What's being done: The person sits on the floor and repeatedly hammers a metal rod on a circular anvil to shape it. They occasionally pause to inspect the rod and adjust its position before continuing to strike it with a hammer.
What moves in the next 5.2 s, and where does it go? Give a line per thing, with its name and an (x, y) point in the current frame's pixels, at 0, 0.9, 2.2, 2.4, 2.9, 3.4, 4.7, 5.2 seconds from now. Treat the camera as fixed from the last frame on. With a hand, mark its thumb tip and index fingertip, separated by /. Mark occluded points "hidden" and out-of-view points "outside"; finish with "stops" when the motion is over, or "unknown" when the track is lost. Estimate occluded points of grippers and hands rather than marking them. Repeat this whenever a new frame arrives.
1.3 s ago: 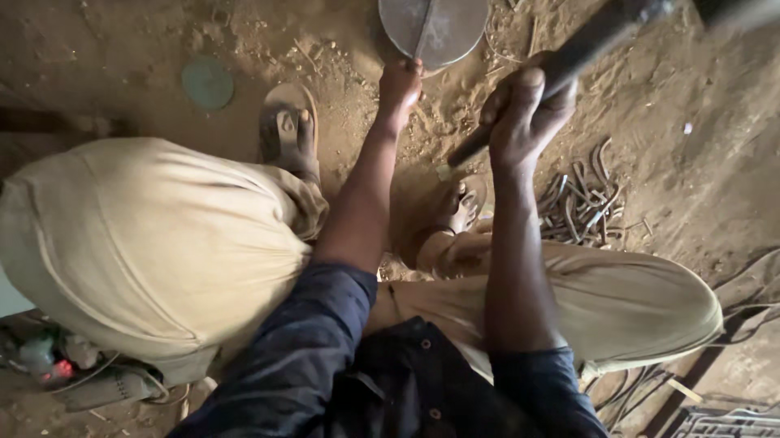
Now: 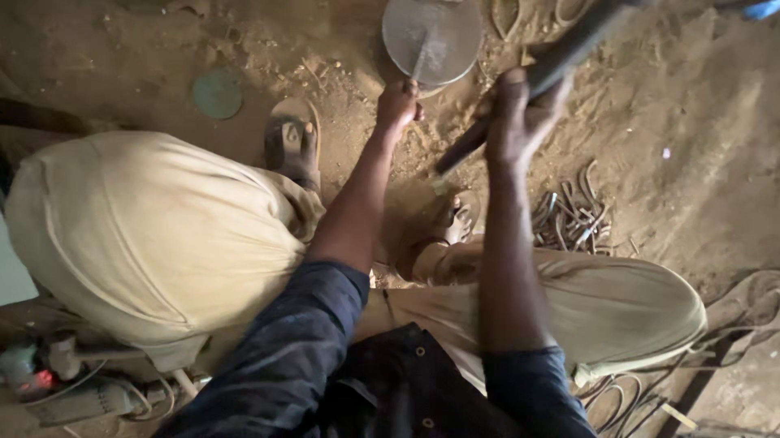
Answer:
steel-handled hammer: (563, 55) (461, 86) (462, 98) (459, 100) (444, 113) (427, 105) (423, 138) (429, 115)
short metal rod: (422, 56) (424, 58) (428, 68) (421, 68) (404, 68) hidden (420, 89) (422, 121)
left hand: (414, 81)/(419, 90) (417, 83)/(416, 90) (419, 86)/(424, 88) (425, 61)/(426, 52) (410, 59)/(408, 56) (410, 95)/(408, 97) (410, 99)/(407, 105) (415, 124)/(412, 130)
right hand: (507, 73)/(519, 58) (447, 104)/(449, 117) (444, 114)/(454, 113) (442, 115)/(452, 114) (432, 125)/(446, 123) (428, 123)/(438, 124) (445, 121)/(446, 126) (462, 111)/(450, 115)

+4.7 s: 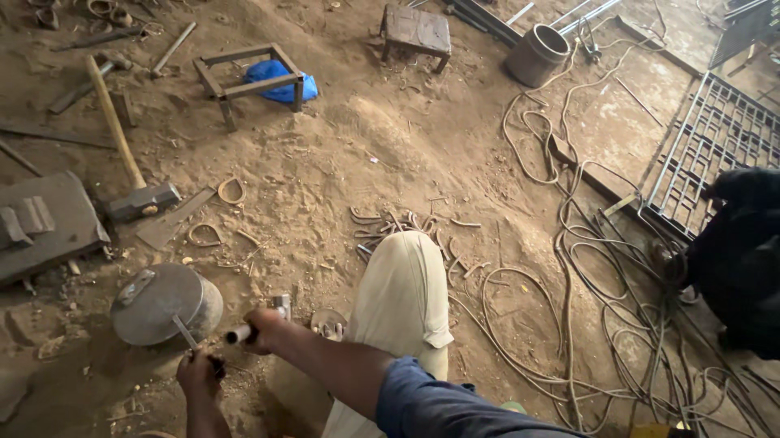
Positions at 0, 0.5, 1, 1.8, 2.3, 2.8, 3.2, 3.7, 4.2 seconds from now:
steel-handled hammer: (261, 324) (241, 313) (231, 306) (228, 317) (232, 311) (186, 324) (203, 327) stops
short metal rod: (186, 333) (213, 341) (228, 354) hidden hidden (241, 366) stops
left hand: (200, 337)/(204, 342) (223, 342)/(226, 347) (236, 352)/(230, 351) (250, 339)/(235, 329) (244, 336)/(234, 330) (224, 326)/(218, 322) (221, 324)/(213, 331) (218, 327)/(192, 332) (222, 328)/(196, 335)
right hand: (239, 312)/(244, 312) (236, 297)/(229, 311) (218, 290)/(208, 309) (199, 332)/(207, 309) (201, 329)/(206, 308) (191, 335)/(186, 307) (250, 266)/(241, 244) (261, 309)/(249, 289) (258, 325)/(241, 306)

